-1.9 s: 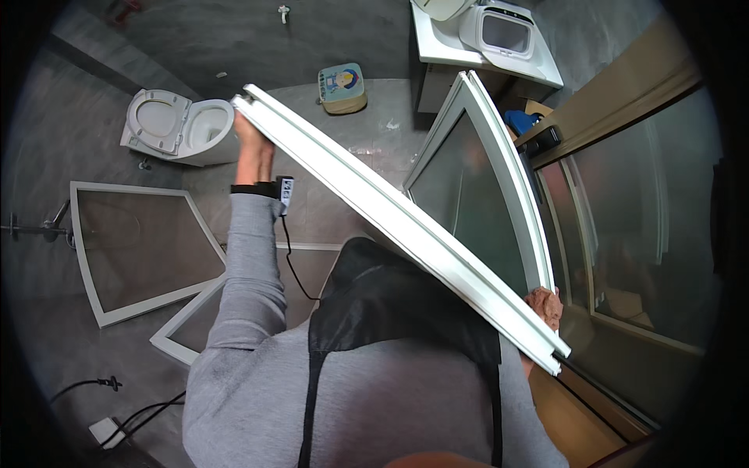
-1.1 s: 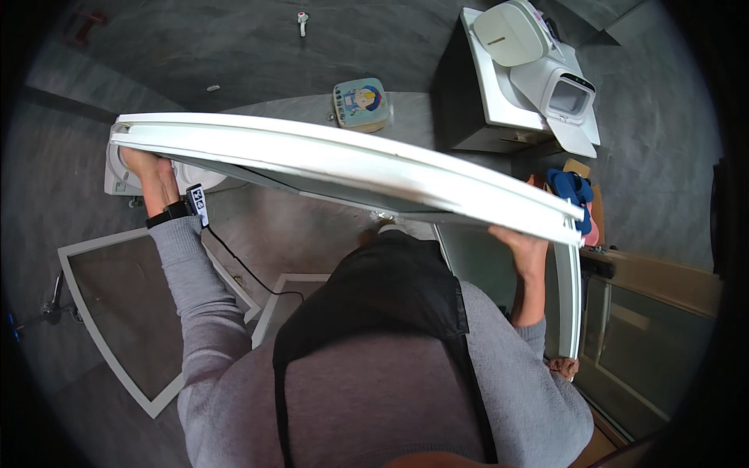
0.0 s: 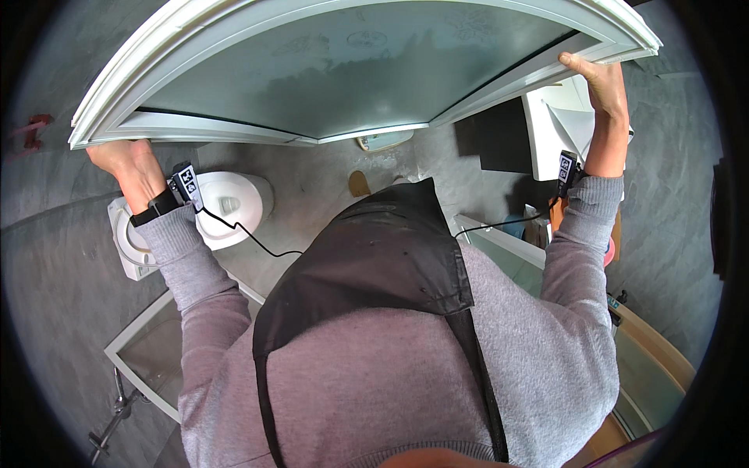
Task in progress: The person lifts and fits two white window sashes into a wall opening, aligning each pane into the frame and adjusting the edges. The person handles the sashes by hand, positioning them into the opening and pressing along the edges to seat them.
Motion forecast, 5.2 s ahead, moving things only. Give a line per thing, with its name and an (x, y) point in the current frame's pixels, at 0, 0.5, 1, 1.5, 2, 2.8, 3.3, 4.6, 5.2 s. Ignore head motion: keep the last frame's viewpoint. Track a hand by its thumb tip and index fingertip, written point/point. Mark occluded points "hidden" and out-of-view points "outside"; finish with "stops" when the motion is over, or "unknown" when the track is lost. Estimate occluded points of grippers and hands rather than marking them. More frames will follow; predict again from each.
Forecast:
white-framed frosted glass window sash: (357, 73) (398, 45) (383, 44) (362, 40) outside hidden hidden hidden hidden
left hand: (90, 116)/(97, 96) (116, 93)/(126, 68) (213, 127)/(215, 105) (227, 135)/(235, 116) (151, 165)/(165, 134) (79, 267)/(88, 208) (72, 278)/(78, 208) (61, 143)/(75, 95) (44, 159)/(55, 108)
right hand: (559, 56)/(565, 40) (552, 37)/(558, 23) (499, 75)/(506, 63) (479, 96)/(487, 81) (522, 106)/(528, 92) unknown

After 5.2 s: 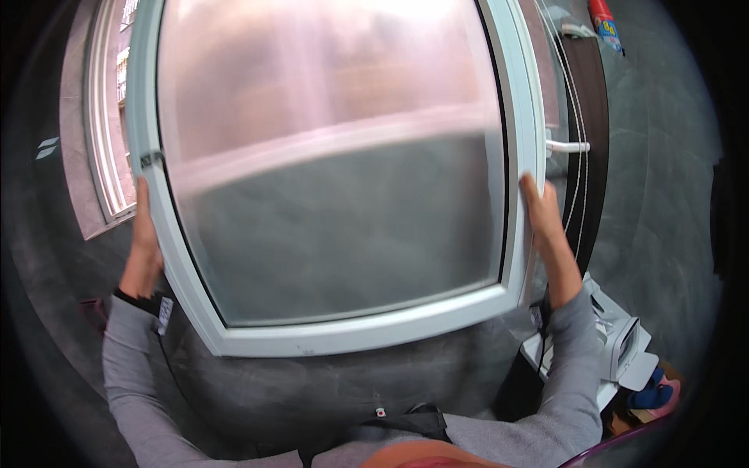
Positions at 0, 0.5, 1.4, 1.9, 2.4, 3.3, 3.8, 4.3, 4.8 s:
white-framed frosted glass window sash: (334, 135) (255, 201) (264, 57) (265, 59) (276, 68) (303, 57) (310, 49) (306, 38) (304, 33)
left hand: (143, 180)/(176, 179) (94, 196)/(117, 188) (93, 115)/(119, 130) (97, 105)/(119, 117) (100, 95)/(119, 99) (110, 82)/(123, 90) (116, 71)/(132, 79) (123, 66)/(142, 83) (128, 61)/(148, 81)
right hand: (521, 175)/(514, 186) (466, 114)/(476, 116) (500, 102)/(493, 127) (495, 93)/(490, 117) (507, 81)/(505, 107) (510, 79)/(509, 108) (515, 75)/(516, 103) (522, 79)/(515, 99) (529, 81)/(518, 102)

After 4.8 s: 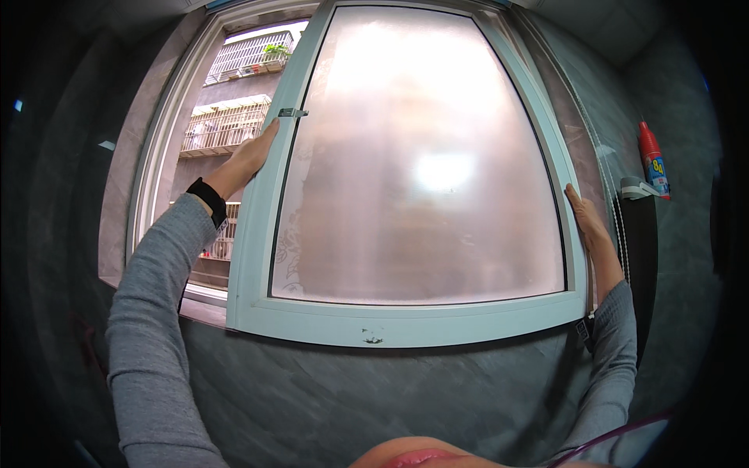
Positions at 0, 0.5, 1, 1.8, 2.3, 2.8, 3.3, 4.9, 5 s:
white-framed frosted glass window sash: (421, 146) (420, 146) (420, 146) (427, 149) (425, 138) (425, 134) (427, 131) (435, 130) (437, 129)
left hand: (278, 121)/(279, 145) (286, 121)/(284, 147) (286, 122)/(286, 153) (279, 134)/(285, 160) (278, 141)/(283, 169) (279, 142)/(281, 171) (279, 136)/(281, 164) (279, 127)/(271, 152) (275, 126)/(268, 155)
right hand: (566, 184)/(559, 201) (559, 185)/(556, 205) (562, 187)/(557, 207) (564, 191)/(560, 211) (561, 198)/(555, 217) (563, 201)/(555, 216) (567, 202)/(558, 219) (551, 198)/(543, 215) (552, 196)/(545, 216)

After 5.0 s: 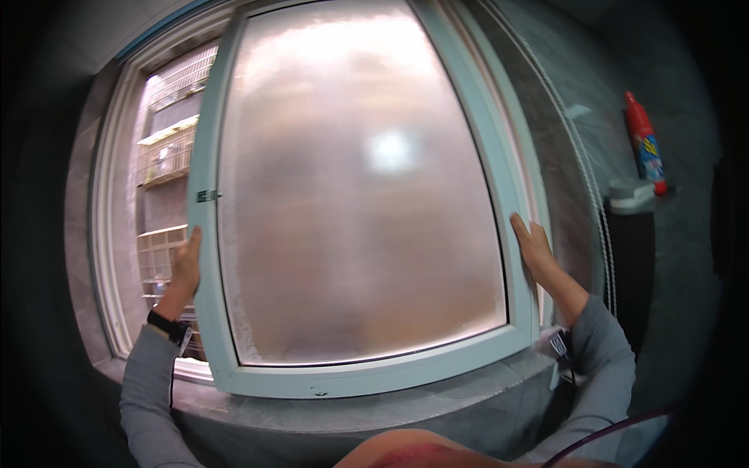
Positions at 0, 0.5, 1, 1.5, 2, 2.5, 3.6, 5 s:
white-framed frosted glass window sash: (353, 181) (358, 188) (373, 263) (368, 262) (374, 268) (378, 271) (375, 277) (369, 260)
left hand: (194, 227)/(201, 255) (189, 226)/(196, 249) (183, 214)/(186, 217) (176, 215)/(181, 216) (188, 252)/(192, 254) (185, 261)/(183, 260) (183, 260)/(185, 261) (186, 268)/(187, 270)
right hand: (513, 214)/(509, 232) (512, 208)/(509, 219) (520, 197)/(522, 207) (520, 190)/(517, 199) (526, 188)/(524, 199) (523, 189)/(520, 199) (526, 233)/(522, 250) (513, 229)/(516, 237)

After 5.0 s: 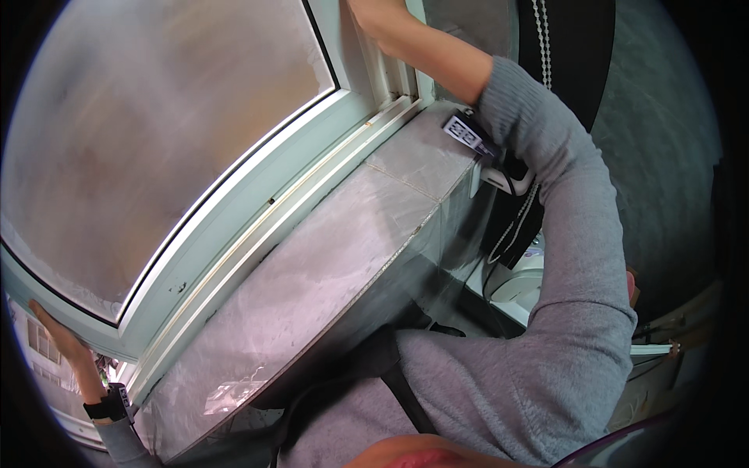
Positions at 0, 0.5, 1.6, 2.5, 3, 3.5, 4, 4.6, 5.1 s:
white-framed frosted glass window sash: (140, 111) (134, 99) (91, 16) (98, 7) (87, 7) (93, 12) (154, 142) (166, 134) (154, 163)

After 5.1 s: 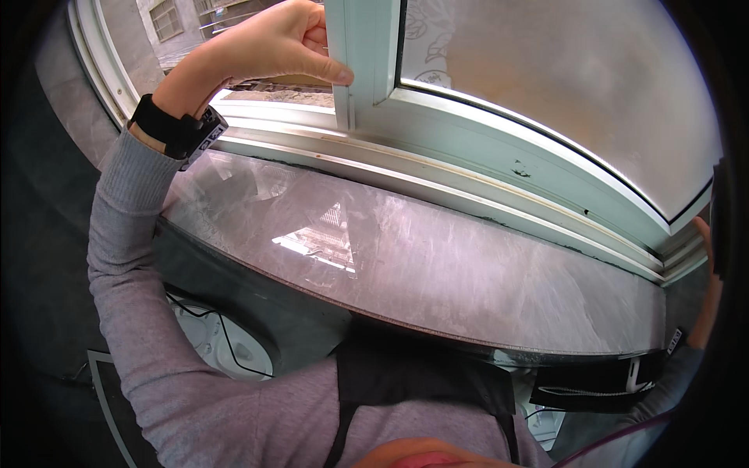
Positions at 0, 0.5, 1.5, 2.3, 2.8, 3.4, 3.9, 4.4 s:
white-framed frosted glass window sash: (568, 76) (588, 77) stops
left hand: (337, 78)/(341, 57) (322, 76)/(344, 54) (206, 273)/(216, 212) (210, 271)/(215, 210) (214, 277)/(214, 212) (199, 247)/(201, 191) unknown

